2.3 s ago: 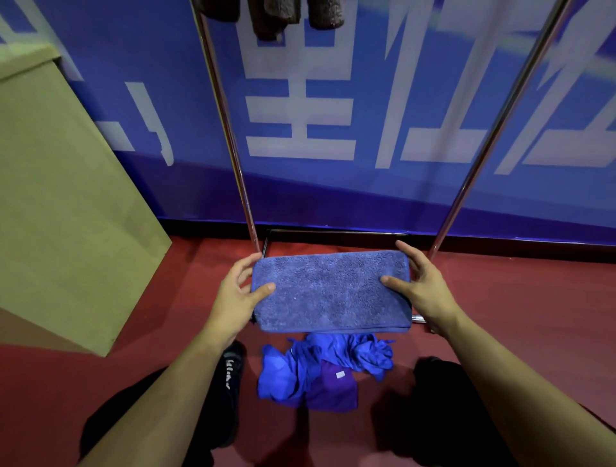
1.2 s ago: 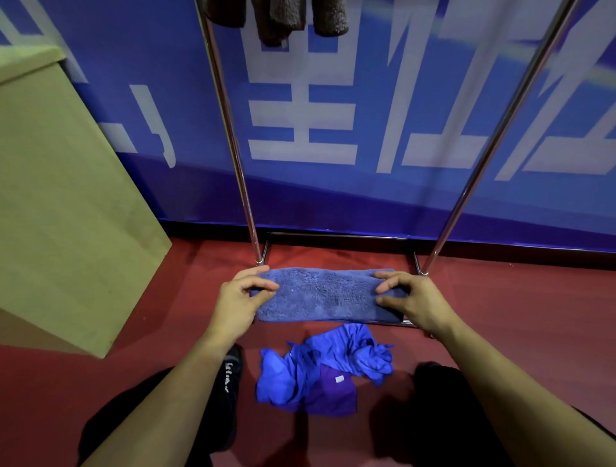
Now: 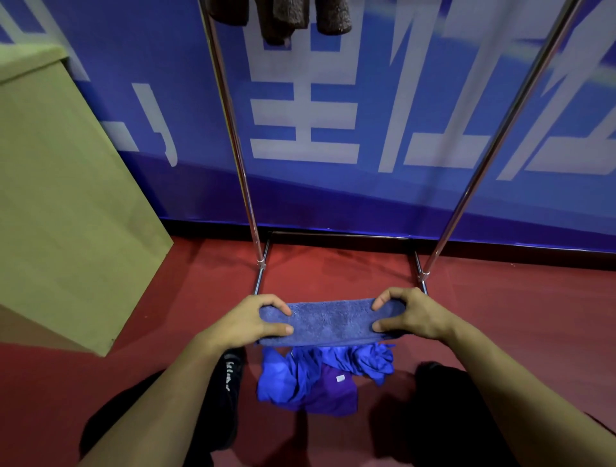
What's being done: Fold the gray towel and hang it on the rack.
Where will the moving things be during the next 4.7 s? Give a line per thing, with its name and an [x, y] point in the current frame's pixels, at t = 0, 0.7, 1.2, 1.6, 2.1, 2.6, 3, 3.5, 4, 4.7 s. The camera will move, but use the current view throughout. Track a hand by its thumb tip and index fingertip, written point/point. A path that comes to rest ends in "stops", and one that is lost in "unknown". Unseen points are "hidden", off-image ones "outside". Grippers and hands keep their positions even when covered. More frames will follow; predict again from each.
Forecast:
gray-blue fluffy towel: [332, 323] [331, 301] [291, 320] [316, 368] [330, 329] [307, 318] [301, 308] [308, 313] [330, 321] [340, 281]
left hand: [292, 331]/[289, 317] [276, 294]/[267, 273] [295, 300]/[292, 289] [308, 303]/[310, 292] [324, 311]/[335, 320] [308, 296]/[316, 299] [305, 287]/[315, 305] [316, 289]/[320, 319] [328, 302]/[313, 275] [345, 281]/[337, 245]
right hand: [374, 330]/[377, 312] [380, 319]/[383, 301] [363, 329]/[364, 306] [323, 357]/[316, 325] [331, 305]/[327, 297] [354, 279]/[353, 293] [323, 316]/[320, 277] [332, 301]/[325, 294] [336, 287]/[335, 312] [347, 268]/[346, 261]

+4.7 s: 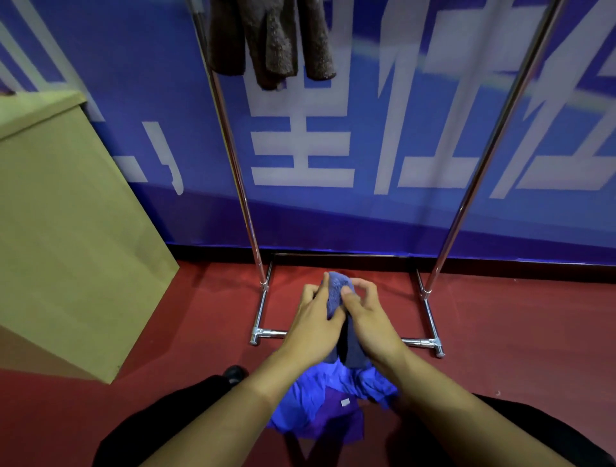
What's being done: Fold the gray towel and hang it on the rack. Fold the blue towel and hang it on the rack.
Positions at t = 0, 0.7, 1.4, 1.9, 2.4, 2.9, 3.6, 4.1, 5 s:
gray-blue fluffy towel: [339, 303] outside outside outside outside stops
bright blue towel: [298, 400] [298, 400] [298, 400] [298, 400] [298, 400] [298, 400] [298, 400] [292, 397] [316, 356]
left hand: [340, 305]/[332, 269] outside [325, 8]/outside [343, 11]/outside [321, 62]/[304, 50] [305, 344]/[303, 337] [310, 397]/[301, 396] [314, 387]/[300, 392] [307, 326]/[307, 327]
right hand: [341, 292]/[341, 285] outside outside outside [387, 22]/[387, 11] [337, 349]/[340, 334] [346, 402]/[351, 400] [327, 394]/[331, 391] [321, 330]/[327, 315]

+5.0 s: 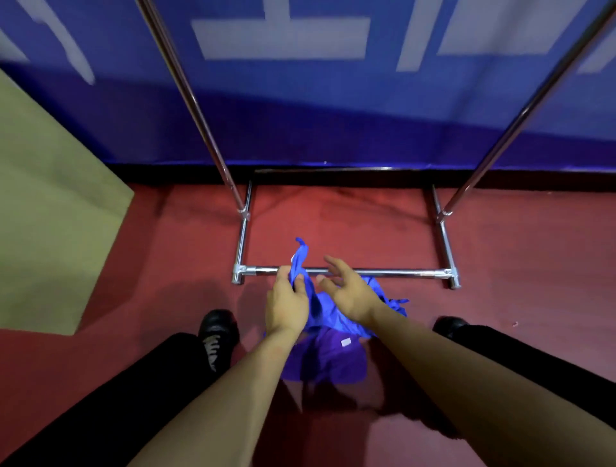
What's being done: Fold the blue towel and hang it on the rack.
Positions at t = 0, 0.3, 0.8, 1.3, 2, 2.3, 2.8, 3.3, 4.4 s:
bright blue towel: [313, 303] [317, 296] [306, 328] [381, 340] [373, 328] [403, 288] [417, 279] [364, 222] [366, 231]
left hand: [299, 276]/[300, 276] [295, 258]/[296, 257] [318, 247]/[306, 242] unknown
right hand: [319, 280]/[325, 258] [319, 265]/[330, 228] [337, 290]/[371, 148] unknown

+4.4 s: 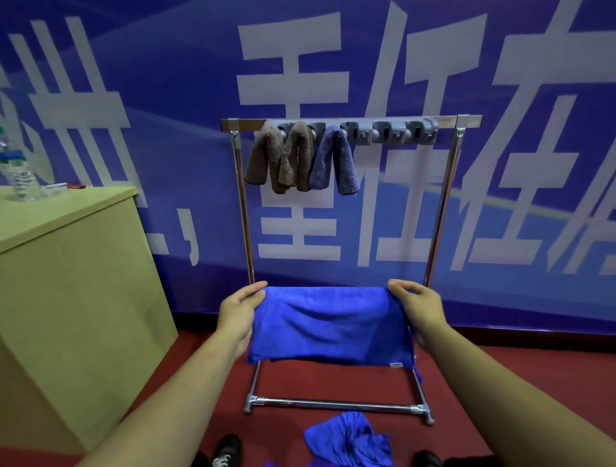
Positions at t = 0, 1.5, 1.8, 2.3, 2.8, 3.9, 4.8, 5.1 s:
bright blue towel: [332, 324] [326, 318] [326, 328] [324, 335] [326, 343] [323, 389] [326, 346] [325, 332]
left hand: [264, 294]/[267, 286] [270, 309]/[270, 302] [274, 313]/[269, 298] [279, 325]/[264, 297] [277, 331]/[280, 322] [270, 381]/[273, 380] [275, 338]/[274, 330] [274, 325]/[272, 319]
right hand: [388, 284]/[388, 285] [381, 302]/[381, 300] [372, 311]/[378, 298] [366, 324]/[376, 297] [369, 329]/[366, 323] [369, 375]/[366, 367] [372, 343]/[372, 335] [376, 321]/[378, 315]

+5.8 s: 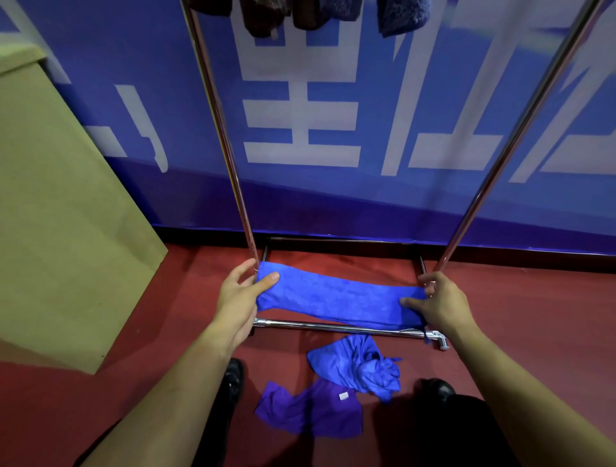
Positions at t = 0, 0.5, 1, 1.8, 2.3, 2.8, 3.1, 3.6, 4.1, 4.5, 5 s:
bright blue towel: [339, 299] [287, 331] [319, 340] [317, 321] [310, 333] [350, 332] [349, 332] [325, 287] [339, 301] [360, 232] outside
left hand: [276, 277]/[260, 259] [308, 313]/[322, 293] [314, 308]/[320, 275] [320, 288]/[329, 293] [317, 286]/[332, 294] [342, 313]/[325, 295] [334, 308]/[329, 300] [322, 286]/[320, 288] [332, 283]/[336, 274] [354, 207]/[359, 202] outside
right hand: [400, 302]/[418, 282] [345, 329]/[345, 319] [322, 348]/[311, 342] [360, 277]/[348, 274] [328, 318]/[323, 285] [344, 290]/[347, 304] [346, 292]/[346, 297] [352, 281]/[352, 291] [348, 279]/[332, 275] [370, 201]/[371, 194] outside

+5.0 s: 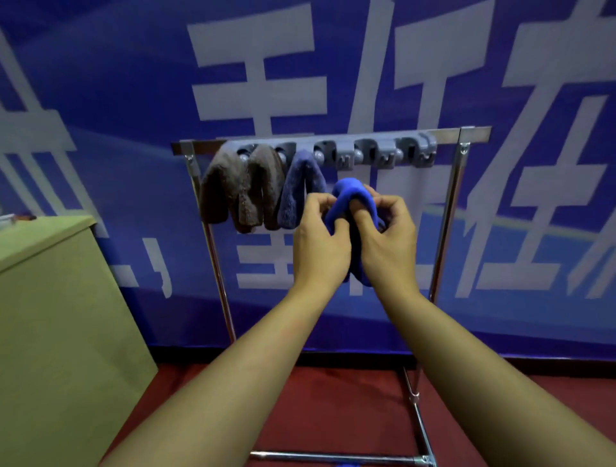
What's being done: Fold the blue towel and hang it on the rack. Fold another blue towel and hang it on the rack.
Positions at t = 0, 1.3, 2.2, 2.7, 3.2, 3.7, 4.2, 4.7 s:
bright blue towel: [351, 217] [349, 195] stops
left hand: [338, 219]/[340, 204] [341, 161]/[348, 145] [323, 198]/[328, 200] [288, 328]/[306, 331] [290, 427]/[305, 435] outside outside outside
right hand: [358, 203]/[362, 208] [360, 146]/[357, 167] [379, 188]/[365, 189] [331, 343]/[329, 334] [329, 450]/[329, 446] outside outside outside

